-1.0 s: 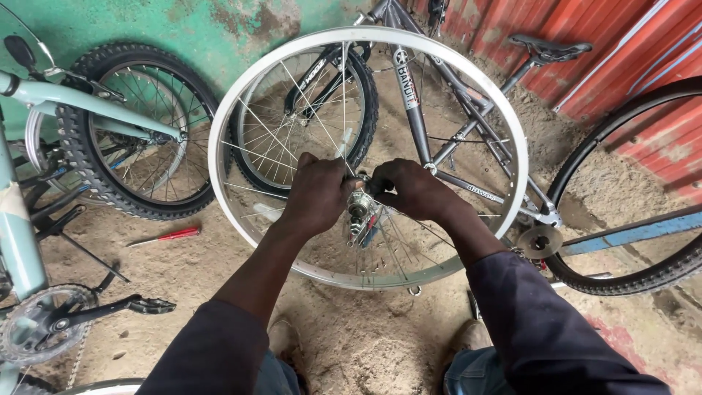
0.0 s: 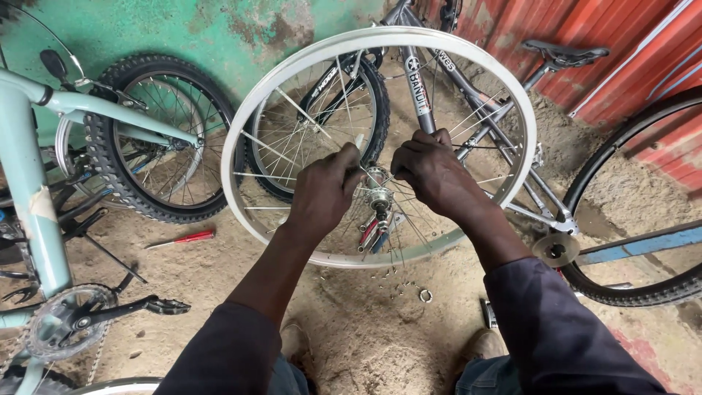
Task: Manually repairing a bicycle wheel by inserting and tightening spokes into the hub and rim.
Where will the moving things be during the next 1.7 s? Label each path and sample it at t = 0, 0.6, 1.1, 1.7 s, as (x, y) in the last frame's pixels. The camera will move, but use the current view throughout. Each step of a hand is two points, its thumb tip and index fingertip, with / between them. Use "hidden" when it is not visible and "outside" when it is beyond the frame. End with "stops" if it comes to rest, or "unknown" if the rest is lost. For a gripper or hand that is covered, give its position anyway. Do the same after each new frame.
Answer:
silver spoked bicycle wheel without tire: (377, 187) (383, 215) (373, 202) (365, 203)
left hand: (365, 175)/(355, 163) (378, 202)/(379, 206) (361, 180)/(364, 184) (353, 175)/(353, 184)
right hand: (389, 179)/(403, 177) (392, 194)/(399, 189) (388, 190)/(385, 187) (386, 187)/(371, 189)

